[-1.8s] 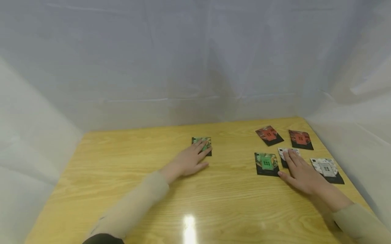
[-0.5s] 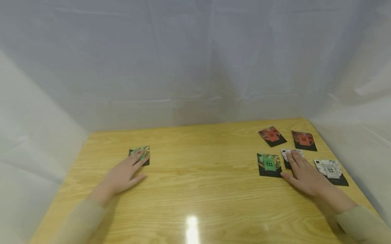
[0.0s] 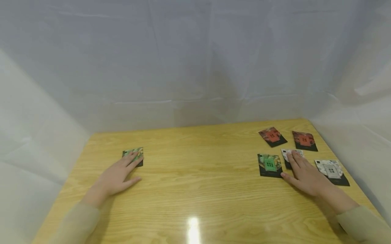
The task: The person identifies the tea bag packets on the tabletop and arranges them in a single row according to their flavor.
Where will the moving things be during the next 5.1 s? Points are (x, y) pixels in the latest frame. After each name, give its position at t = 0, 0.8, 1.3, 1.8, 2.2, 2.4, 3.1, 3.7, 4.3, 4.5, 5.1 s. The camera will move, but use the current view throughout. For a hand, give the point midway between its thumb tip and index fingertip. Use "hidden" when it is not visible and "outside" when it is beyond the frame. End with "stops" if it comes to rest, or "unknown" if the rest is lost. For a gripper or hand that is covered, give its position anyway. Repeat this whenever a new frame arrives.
green tea bag packet: (270, 165) (270, 165) (270, 165) (270, 165) (270, 165) (270, 165) (270, 165) (268, 166) (251, 164) (244, 163) (217, 161)
left hand: (139, 165) (147, 161) (173, 153) (205, 156) (226, 156) (240, 157) (267, 165) (267, 170) (251, 168) (244, 168) (218, 165)

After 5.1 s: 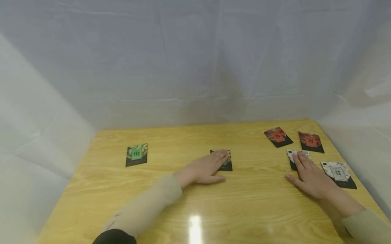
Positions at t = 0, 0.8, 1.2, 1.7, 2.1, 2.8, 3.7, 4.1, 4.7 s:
green tea bag packet: (221, 160) (187, 157) (177, 154) (169, 152) (166, 152) stops
white tea bag packet: (299, 161) (299, 161) (299, 161) (299, 161) (299, 161) (299, 161) (283, 160) (258, 155) (225, 149)
left hand: (222, 164) (189, 160) (180, 159) (172, 156) (169, 156) (167, 160) unknown

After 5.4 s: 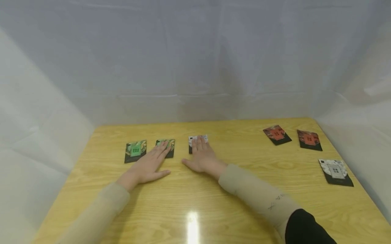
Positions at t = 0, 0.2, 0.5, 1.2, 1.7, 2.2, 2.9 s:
right hand: (183, 148) (180, 148) (177, 148) (179, 155) unknown

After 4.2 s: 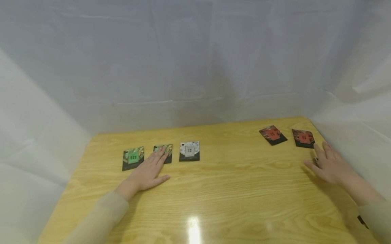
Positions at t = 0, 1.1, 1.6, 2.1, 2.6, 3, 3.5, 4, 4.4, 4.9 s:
white tea bag packet: (331, 170) (314, 168) (296, 163) (269, 157) (243, 152) (227, 148) (216, 147) (214, 147) stops
right hand: (301, 150) (290, 163) (273, 161) (249, 157) (225, 153) (210, 150) (199, 147) (201, 147) (212, 147) (207, 155)

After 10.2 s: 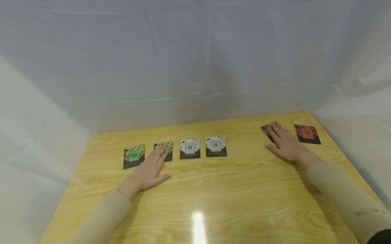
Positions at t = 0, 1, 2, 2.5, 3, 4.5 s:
red tea bag packet: (274, 132) (252, 139) (243, 143) stops
right hand: (259, 136) (236, 143) (230, 145) (230, 152) (227, 151) (230, 146)

